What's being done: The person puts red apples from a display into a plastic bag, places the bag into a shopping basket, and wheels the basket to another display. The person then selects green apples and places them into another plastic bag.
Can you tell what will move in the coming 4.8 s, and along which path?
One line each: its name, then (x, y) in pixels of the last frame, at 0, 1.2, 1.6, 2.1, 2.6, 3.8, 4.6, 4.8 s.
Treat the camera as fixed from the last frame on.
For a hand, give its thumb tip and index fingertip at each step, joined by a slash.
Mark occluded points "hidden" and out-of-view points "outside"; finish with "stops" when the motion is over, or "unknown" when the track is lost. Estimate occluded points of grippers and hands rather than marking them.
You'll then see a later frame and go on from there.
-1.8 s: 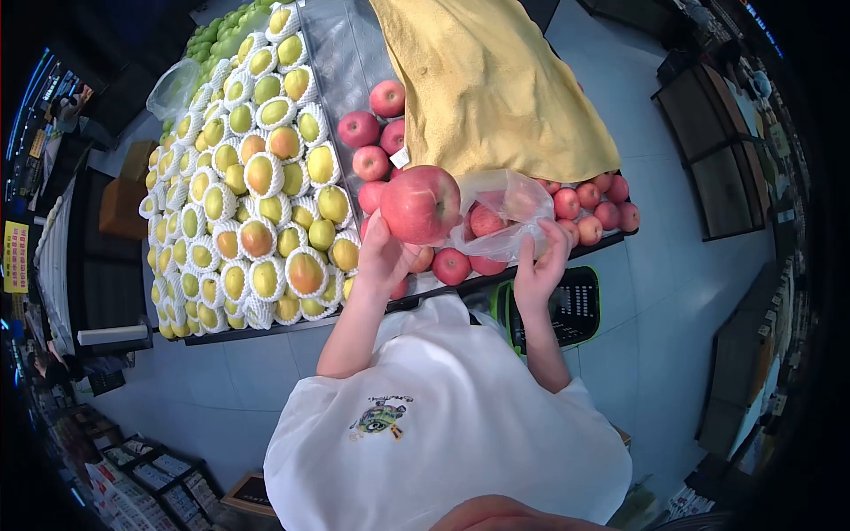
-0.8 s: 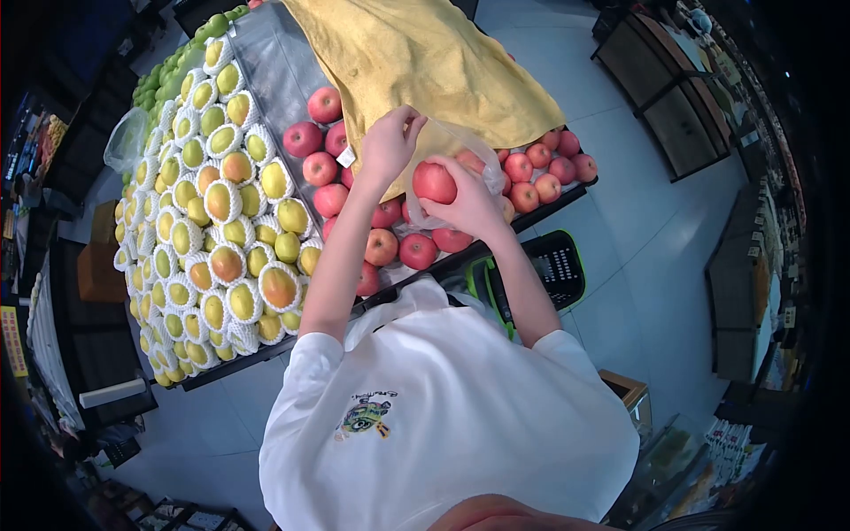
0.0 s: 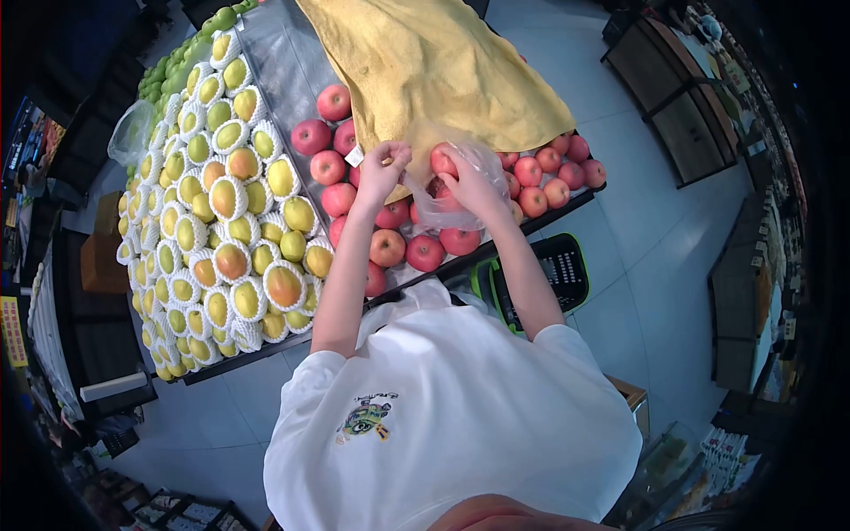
dark red apple: (311, 137) (311, 137) (311, 137) (309, 137) (308, 116) (414, 222) (418, 227) (431, 225)
left hand: (409, 152)/(409, 150) (385, 179)/(387, 179) (382, 195)/(382, 194) (326, 150)/(302, 137) (320, 129)/(287, 116) (369, 210)/(410, 194) (398, 225)/(444, 226) (403, 219)/(421, 208)
right hand: (446, 173)/(443, 148) (447, 216)/(444, 206) (446, 224)/(442, 216) (449, 230)/(446, 222) (457, 230)/(454, 223) (415, 253)/(441, 230) (408, 267)/(444, 201) (424, 254)/(463, 198)

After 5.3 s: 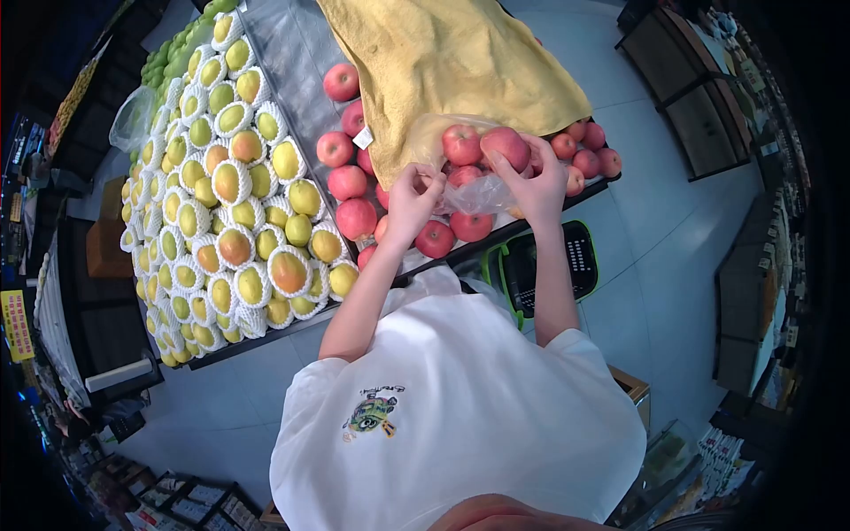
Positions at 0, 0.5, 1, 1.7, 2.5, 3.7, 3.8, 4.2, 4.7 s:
dark red apple: (503, 150) (503, 147) (493, 162) (488, 162) hidden hidden hidden hidden hidden
clear plastic bag: (467, 170) (481, 170) (473, 168) (478, 171) (513, 165) (592, 270) (597, 274) (586, 278) (594, 303)
left hand: (444, 176)/(434, 176) (464, 189)/(458, 190) (447, 180)/(446, 180) (430, 147)/(430, 153) (483, 93)/(480, 99) (585, 298)/(598, 259) (591, 297)/(600, 269) (599, 297)/(593, 298) (598, 318)/(609, 313)
right hand: (499, 155)/(519, 137) (509, 149)/(520, 141) (481, 170)/(510, 158) (527, 156)/(531, 154) (599, 125)/(591, 107) (548, 292)/(543, 291) (565, 292)/(561, 291) (605, 318)/(629, 291) (590, 305)/(598, 296)

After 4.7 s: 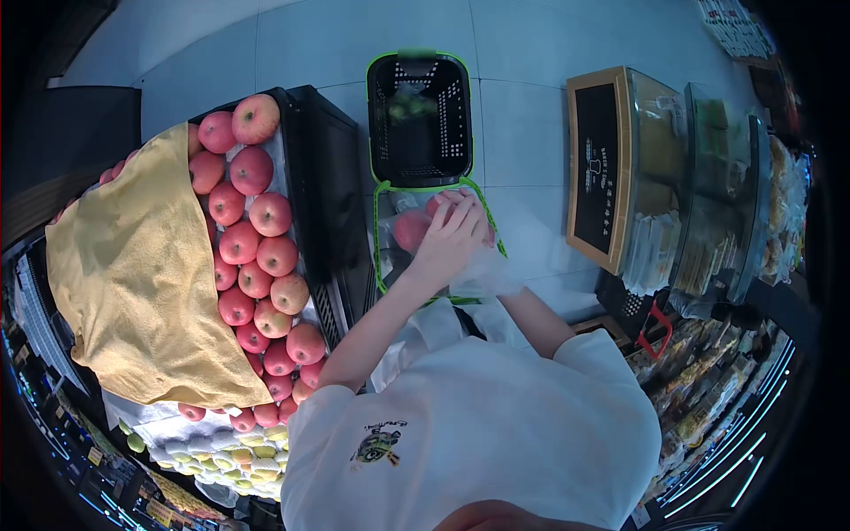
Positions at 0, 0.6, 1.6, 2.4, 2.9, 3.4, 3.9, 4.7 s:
clear plastic bag: (449, 239) (451, 175) (423, 153) (419, 146) stops
black and green wheeled shopping basket: (420, 119) (423, 113) (417, 112) (420, 110) (423, 143) (427, 203) (440, 219) (458, 256)
left hand: (472, 243)/(478, 221) (441, 292)/(419, 302) (419, 270)/(415, 266) (430, 275)/(419, 272) (438, 313)/(425, 308) (422, 314)/(414, 308) (415, 316)/(412, 310) (456, 340)/(451, 333)
right hand: (451, 233)/(449, 205) (452, 170)/(458, 163) (427, 146)/(428, 153) (406, 176)/(403, 173) (434, 289)/(445, 294) (452, 312)/(465, 308) (462, 329)/(464, 315) (495, 311)/(495, 306)

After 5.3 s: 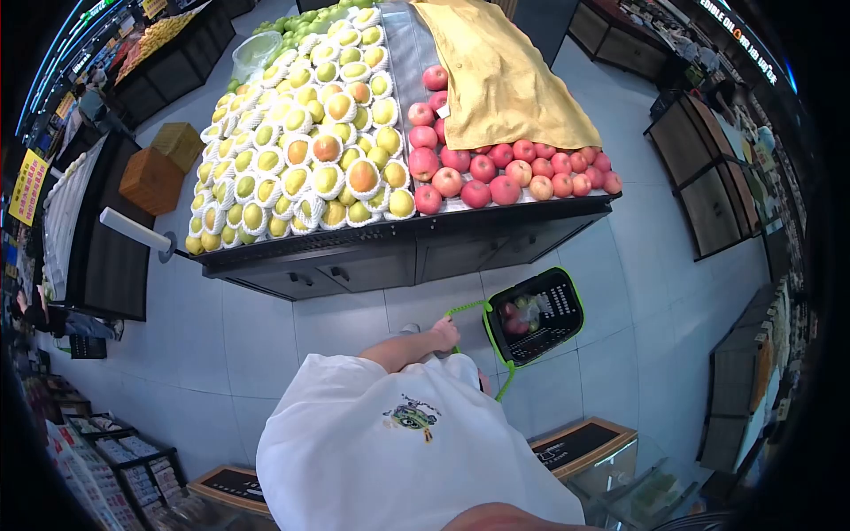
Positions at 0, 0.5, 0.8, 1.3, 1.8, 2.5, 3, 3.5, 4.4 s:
black and green wheeled shopping basket: (534, 316) (534, 310) (532, 314) (547, 343) (551, 354) (564, 339) (573, 338) (595, 346) (593, 326)
left hand: (448, 342)/(448, 338) (437, 357)/(441, 348) (439, 363)/(441, 356) (452, 390)/(455, 381) (461, 408)/(464, 400) (537, 404)/(535, 401) (564, 402)/(562, 397) (598, 410)/(591, 404) (630, 374)/(621, 370)
right hand: (476, 375)/(478, 376) (460, 385)/(462, 386) (462, 391)/(465, 390) (481, 415)/(483, 406) (522, 433)/(533, 435) (576, 412)/(578, 415) (599, 394)/(602, 395) (618, 374)/(621, 374) (622, 324)/(622, 323)

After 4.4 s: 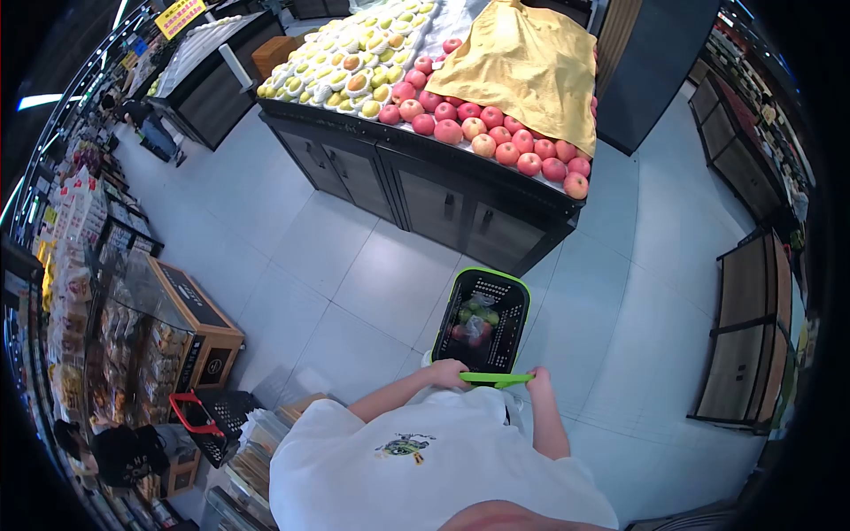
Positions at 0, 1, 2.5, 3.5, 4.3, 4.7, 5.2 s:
black and green wheeled shopping basket: (482, 324) (522, 320) (546, 288) (456, 255) (383, 232) (355, 210) (315, 199)
left hand: (467, 388)/(465, 380) (554, 381)/(540, 376) (615, 347)/(605, 347) (495, 352)/(501, 350) (440, 321)/(441, 320) (392, 302)/(399, 296) (348, 285)/(351, 285)
right hand: (531, 368)/(532, 368) (573, 321)/(570, 320) (604, 282)/(607, 279) (536, 258)/(536, 256) (478, 232)/(478, 231) (439, 212)/(438, 214) (391, 198)/(393, 204)

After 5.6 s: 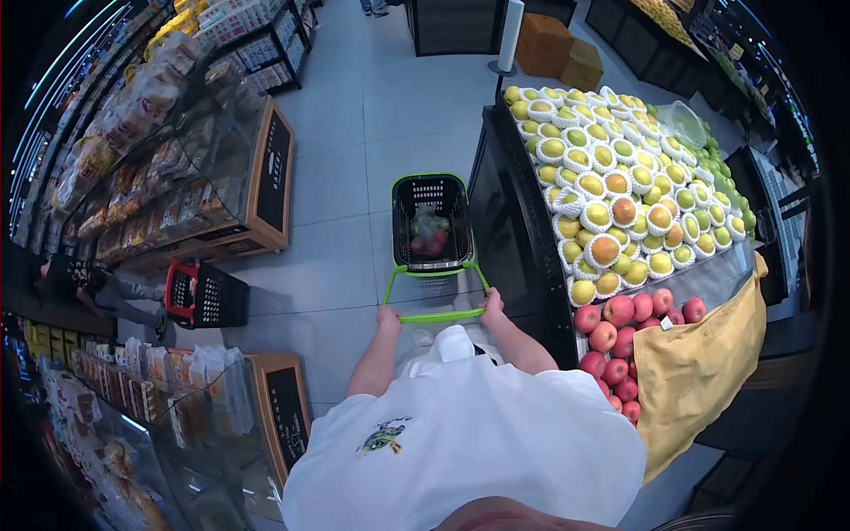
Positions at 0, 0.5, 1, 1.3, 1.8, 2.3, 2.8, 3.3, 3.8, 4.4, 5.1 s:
black and green wheeled shopping basket: (432, 224) (424, 180) (425, 137) (425, 123) (430, 95) (453, 83) (472, 72) (495, 72) (521, 70) (544, 72) (577, 82)
left hand: (380, 306)/(387, 306) (372, 257)/(378, 261) (375, 202)/(377, 207) (375, 191)/(374, 193) (369, 123)/(371, 128) (385, 95)/(385, 101) (410, 76)/(410, 76) (435, 65)/(431, 70) (461, 59)/(463, 59) (490, 58)/(489, 60) (532, 58)/(529, 63)
right hand: (487, 290)/(485, 295) (475, 248)/(472, 253) (463, 200)/(463, 207) (453, 190)/(456, 198) (432, 160)/(435, 166) (429, 126)/(429, 133) (446, 103)/(447, 112) (460, 96)/(461, 103) (484, 84)/(483, 92) (511, 82)/(511, 90) (544, 91)/(543, 99)

